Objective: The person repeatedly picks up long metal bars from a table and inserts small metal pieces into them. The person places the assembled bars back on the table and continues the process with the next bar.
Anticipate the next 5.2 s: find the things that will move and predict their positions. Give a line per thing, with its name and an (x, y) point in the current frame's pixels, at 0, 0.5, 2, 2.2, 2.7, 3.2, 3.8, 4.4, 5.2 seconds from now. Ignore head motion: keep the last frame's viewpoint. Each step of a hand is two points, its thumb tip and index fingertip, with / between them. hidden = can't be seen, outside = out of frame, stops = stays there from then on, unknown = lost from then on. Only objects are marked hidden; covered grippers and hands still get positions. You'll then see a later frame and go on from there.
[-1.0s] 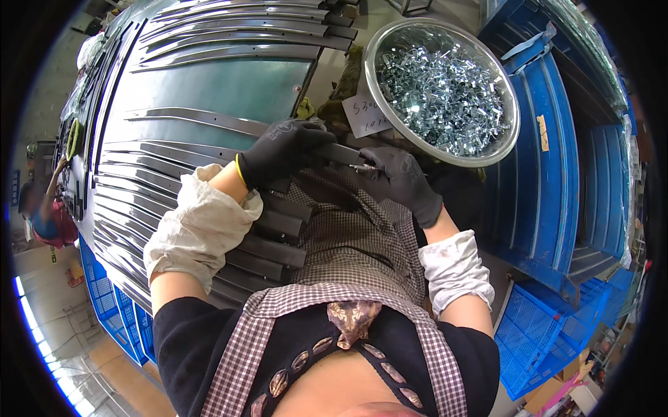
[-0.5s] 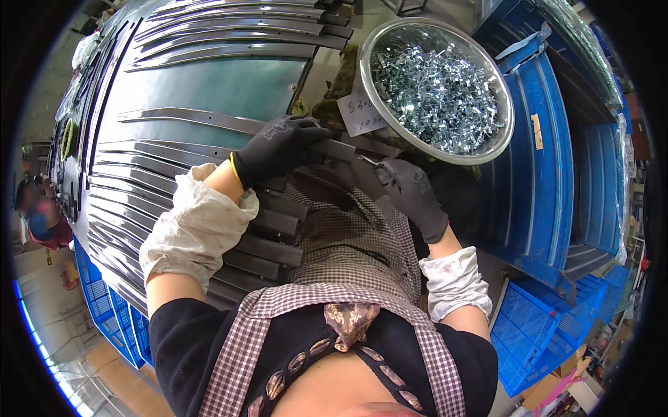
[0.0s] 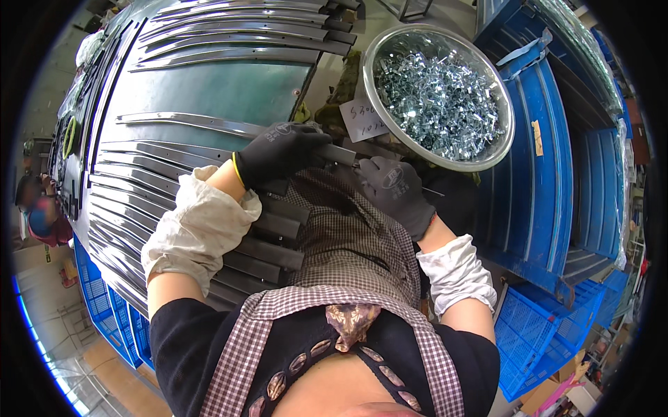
long dark metal bar: (238, 128) (218, 157) hidden hidden hidden hidden hidden hidden hidden
long dark metal bar: (236, 54) (236, 54) (196, 108) (196, 109) (204, 118) (228, 115) (237, 117) (243, 120) (243, 125)
small silver metal clip: hidden hidden hidden hidden hidden (377, 172) (348, 176) (346, 191) (358, 169)
thin flat metal tool: (428, 190) hidden hidden hidden hidden (415, 175) (392, 175) (368, 185) (367, 174)
left hand: (316, 161)/(337, 138) (309, 195)/(341, 163) (313, 117)/(310, 106) (308, 122)/(309, 110) (298, 132)/(302, 118) (287, 128)/(302, 114) (300, 137)/(312, 121) (323, 195)/(334, 187) (316, 158)/(333, 134)
right hand: (359, 178)/(366, 171) (438, 132)/(446, 119) (469, 102)/(468, 103) (463, 110)/(461, 113) (455, 129)/(451, 129) (393, 179)/(387, 173) (368, 187)/(364, 179) (342, 206)/(341, 186) (362, 171)/(365, 149)

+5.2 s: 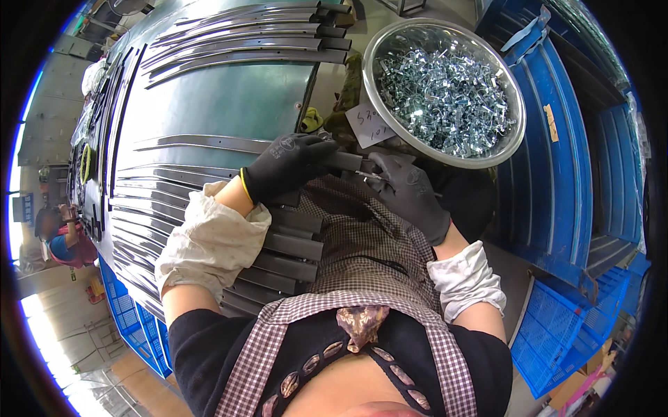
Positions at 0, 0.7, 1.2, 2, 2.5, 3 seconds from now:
long dark metal bar: (248, 145) (249, 145) (245, 147) (196, 168) stops
long dark metal bar: (248, 56) (248, 56) (248, 56) (248, 56) (248, 64) (250, 128)
thin flat metal tool: (378, 181) (378, 171) (442, 187) hidden hidden (465, 165)
left hand: (325, 169)/(340, 143) (324, 165)/(339, 140) (320, 169)/(340, 144) (279, 106)/(283, 88) (321, 74)/(328, 57) (328, 155)/(332, 132)
right hand: (372, 178)/(374, 155) (383, 180)/(385, 172) (372, 182)/(378, 174) (455, 101)/(457, 99) (463, 100)/(463, 102) (457, 130)/(438, 131)

